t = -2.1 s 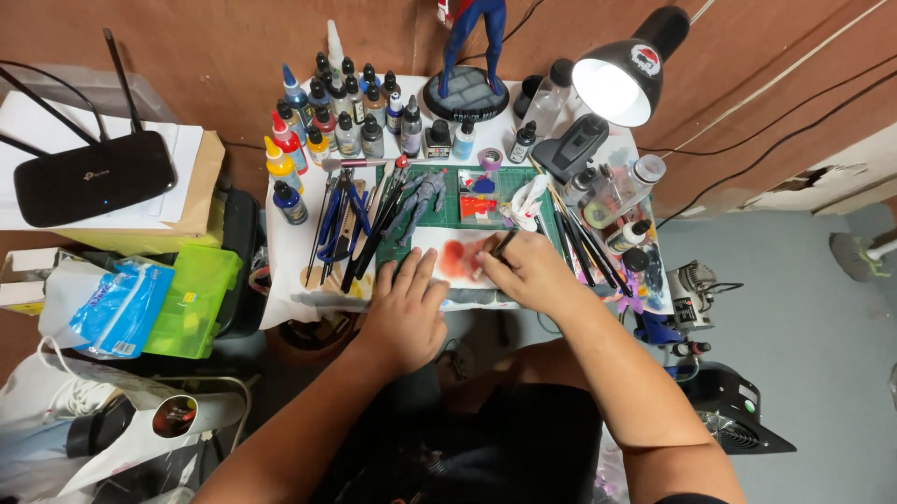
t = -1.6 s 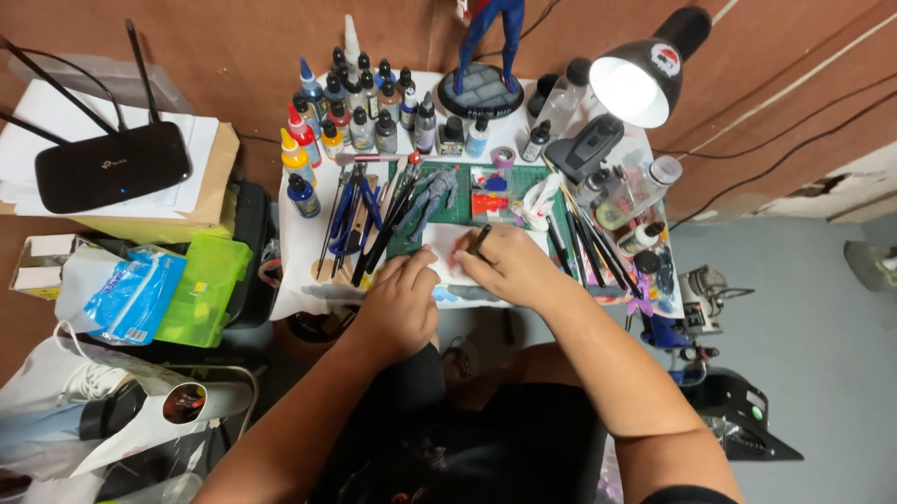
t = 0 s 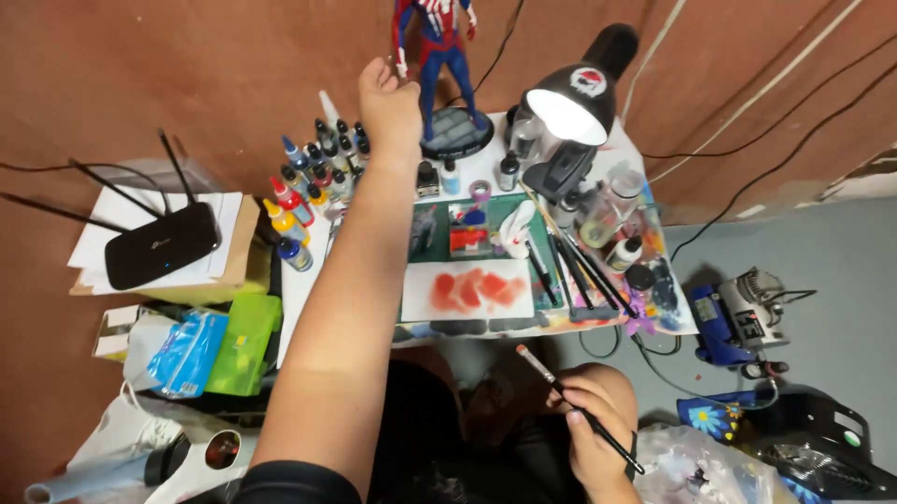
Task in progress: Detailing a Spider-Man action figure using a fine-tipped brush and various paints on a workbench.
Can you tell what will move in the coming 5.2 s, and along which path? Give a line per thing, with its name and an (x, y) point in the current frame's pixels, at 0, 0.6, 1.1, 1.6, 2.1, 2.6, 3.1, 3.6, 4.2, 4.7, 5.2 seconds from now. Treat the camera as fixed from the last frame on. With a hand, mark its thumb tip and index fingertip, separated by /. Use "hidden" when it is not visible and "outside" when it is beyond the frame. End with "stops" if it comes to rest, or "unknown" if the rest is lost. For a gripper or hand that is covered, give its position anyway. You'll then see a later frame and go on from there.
black-handled paintbrush: (579, 409) (591, 412) (594, 412) (761, 474) outside outside outside outside outside (655, 396) (633, 402)
Spider-Man action figure: (439, 39) (433, 33) (426, 5) (423, 225) (353, 427) (358, 430) (355, 431) (345, 430) (342, 458) (363, 442) (374, 430)
left hand: (414, 83)/(379, 61) (438, 92)/(437, 73) (430, 63)/(434, 46) (410, 291)/(421, 285) (339, 444)/(356, 390) (345, 439)/(350, 399) (340, 446)/(350, 395) (327, 452)/(353, 390) (316, 458)/(354, 406) (334, 437)/(376, 400) (346, 428)/(380, 402)
right hand: (575, 409)/(564, 393) (585, 411)/(574, 398) (589, 413)/(578, 397) (749, 484)/(764, 460) outside outside outside outside outside (649, 382)/(620, 381) (622, 392)/(598, 388)

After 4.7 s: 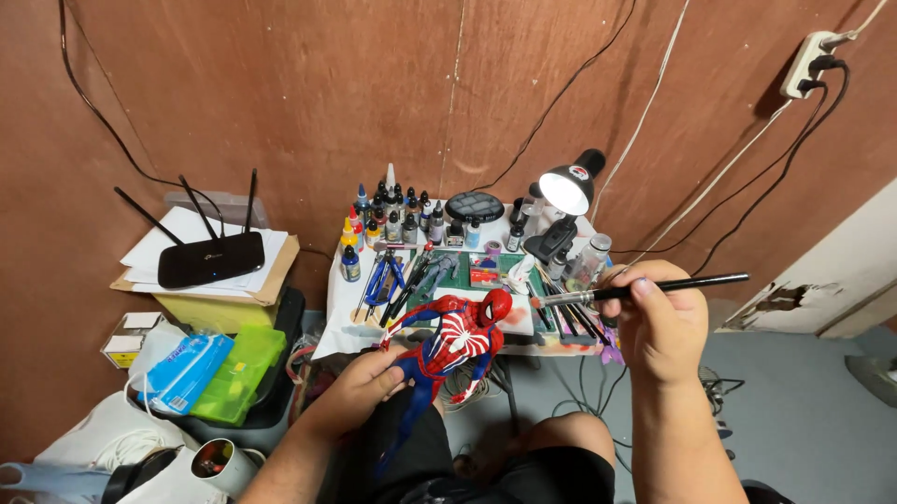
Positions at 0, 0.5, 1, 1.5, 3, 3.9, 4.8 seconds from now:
black-handled paintbrush: (641, 290) (630, 292) (618, 281) (618, 291) (600, 290) (611, 309) (595, 303)
left hand: (403, 369)/(428, 358) (404, 375)/(426, 368) (408, 375)/(430, 370) (405, 374)/(427, 370) (408, 376)/(428, 372) (408, 371)/(409, 386) (401, 367)/(422, 371)
right hand: (637, 282)/(622, 284) (623, 286)/(610, 287) (609, 276)/(599, 276) (608, 286)/(592, 286) (577, 289)/(566, 286) (584, 305)/(574, 304) (570, 296)/(563, 294)

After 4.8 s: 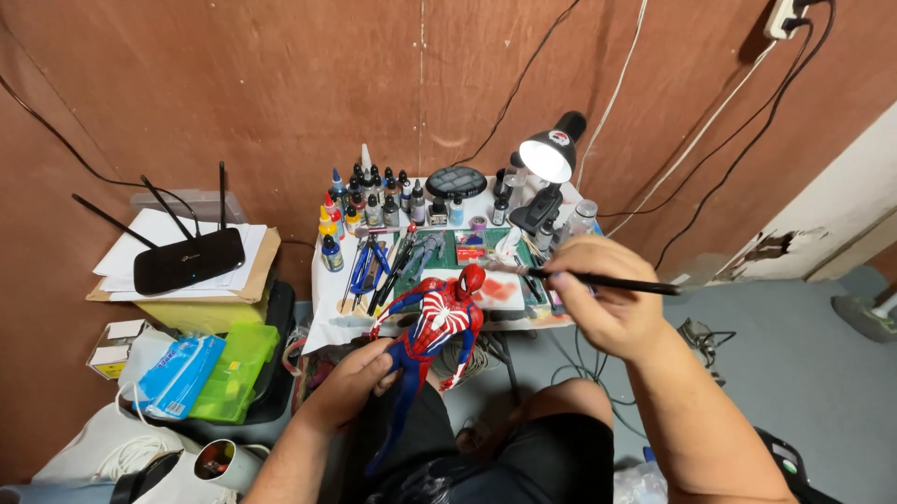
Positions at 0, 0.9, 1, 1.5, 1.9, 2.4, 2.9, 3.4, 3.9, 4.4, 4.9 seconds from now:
black-handled paintbrush: (582, 279) (574, 280) (565, 276) (563, 281) (610, 252) (540, 238) (546, 223) (620, 212) (580, 285) (567, 290) (560, 295)
Spider-Man action figure: (422, 344) (417, 342) (418, 342) (417, 342) (418, 337) (420, 343) (421, 344) (410, 336) (401, 341) stops
left hand: (389, 356)/(413, 357) (390, 355)/(419, 345) (391, 355)/(419, 343) (389, 356)/(419, 350) (389, 351)/(407, 337) (386, 360)/(390, 361) (387, 361)/(395, 362) (378, 354)/(402, 344) (379, 345)/(417, 359) (382, 347)/(402, 372) (381, 347)/(407, 368)
right hand: (555, 273)/(548, 271) (564, 274)/(550, 271) (552, 271)/(538, 268) (550, 276)/(536, 275) (596, 242)/(582, 246) (523, 241)/(526, 247) (526, 224)/(528, 232) (611, 207)/(593, 206) (557, 280)/(546, 269) (542, 285)/(532, 276) (533, 288)/(521, 279)

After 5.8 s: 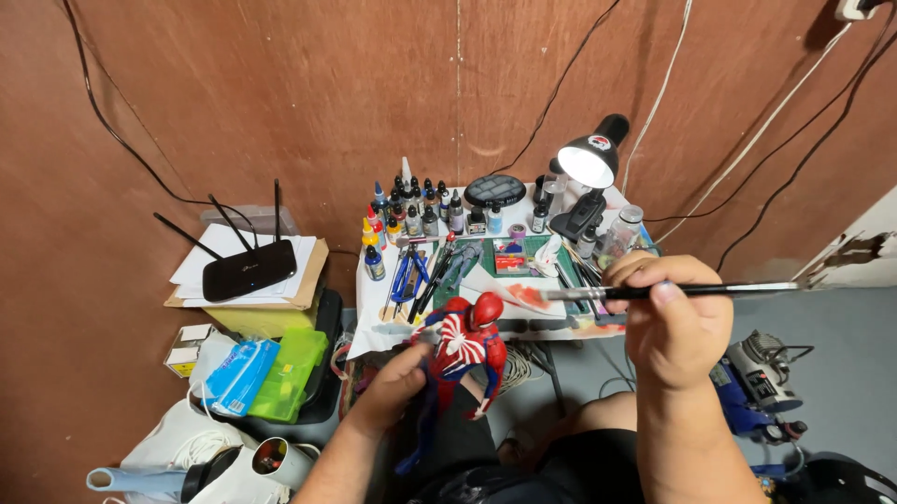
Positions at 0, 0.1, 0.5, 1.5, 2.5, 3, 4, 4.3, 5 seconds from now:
black-handled paintbrush: (659, 291) (665, 290) (608, 271) (633, 359) (609, 378) (625, 361) (605, 387) (643, 378) (641, 354)
Spider-Man action figure: (450, 364) (445, 366) (440, 375) (414, 354) (415, 347) (415, 341) (419, 330) (419, 332) (420, 337)
left hand: (411, 371)/(463, 314) (414, 373)/(444, 348) (415, 383)/(430, 364) (354, 380)/(373, 349) (371, 374)/(380, 353) (370, 367)/(380, 344) (371, 345)/(377, 341) (373, 344)/(374, 349) (372, 344)/(374, 353)
right hand: (657, 286)/(636, 284) (666, 278)/(642, 287) (607, 260)/(592, 272) (603, 359)/(587, 349) (576, 374)/(570, 364) (594, 352)/(587, 344) (571, 381)/(568, 369) (604, 365)/(595, 356) (606, 347)/(595, 347)

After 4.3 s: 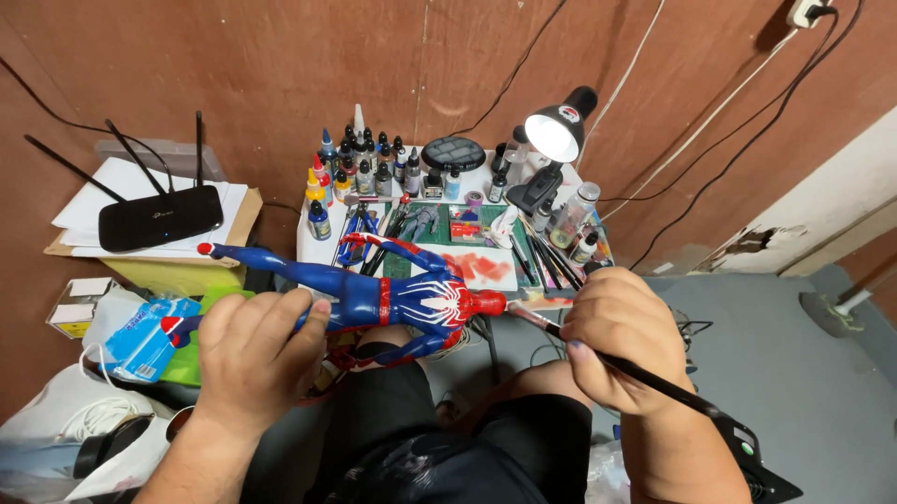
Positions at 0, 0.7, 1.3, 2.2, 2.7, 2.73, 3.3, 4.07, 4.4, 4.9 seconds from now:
black-handled paintbrush: (612, 360) (613, 336) (597, 357) (593, 368) (594, 375) (587, 371) (632, 366) (537, 316) (513, 318) (507, 296)
Spider-Man action figure: (373, 301) (374, 306) (376, 306) (379, 304) (381, 304) (381, 304) (374, 297) (402, 297) stops
left hand: (320, 312)/(320, 318) (318, 312)/(320, 323) (323, 314)/(322, 322) (322, 313)/(323, 322) (322, 317)/(328, 315) (323, 316)/(328, 316) (321, 317)/(326, 309) (390, 333)/(384, 314) (402, 344)/(388, 326) (406, 346)/(389, 331)
right hand: (576, 346)/(564, 335) (580, 328)/(567, 326) (560, 350)/(547, 340) (559, 365)/(545, 355) (561, 369)/(544, 359) (559, 366)/(543, 354) (599, 361)/(579, 344) (518, 305)/(514, 288) (490, 307)/(490, 289) (489, 291)/(487, 269)

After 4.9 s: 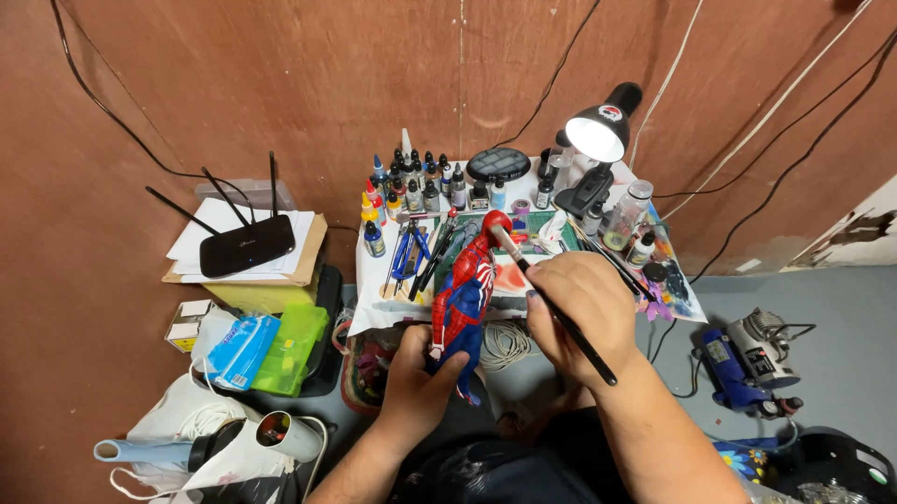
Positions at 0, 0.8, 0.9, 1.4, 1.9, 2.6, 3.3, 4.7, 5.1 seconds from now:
black-handled paintbrush: (552, 302) (613, 311) (604, 311) (569, 323) (569, 325) (598, 310) (595, 291) (528, 215) (528, 218)
Spider-Man action figure: (461, 311) (467, 315) (466, 317) (471, 323) (471, 325) (471, 328) (466, 329) (449, 265) (451, 281)
left hand: (462, 355)/(446, 341) (450, 350)/(449, 352) (449, 350)/(452, 351) (454, 354)/(458, 355) (452, 357)/(460, 354) (447, 355)/(468, 352) (445, 357)/(471, 345) (434, 282)/(455, 274) (434, 297)/(449, 292)
right hand: (533, 298)/(531, 277) (590, 294)/(582, 285) (580, 294)/(572, 289) (548, 310)/(546, 295) (548, 315)/(544, 298) (574, 290)/(564, 279) (575, 280)/(566, 274) (521, 220)/(523, 224) (515, 220)/(515, 230)

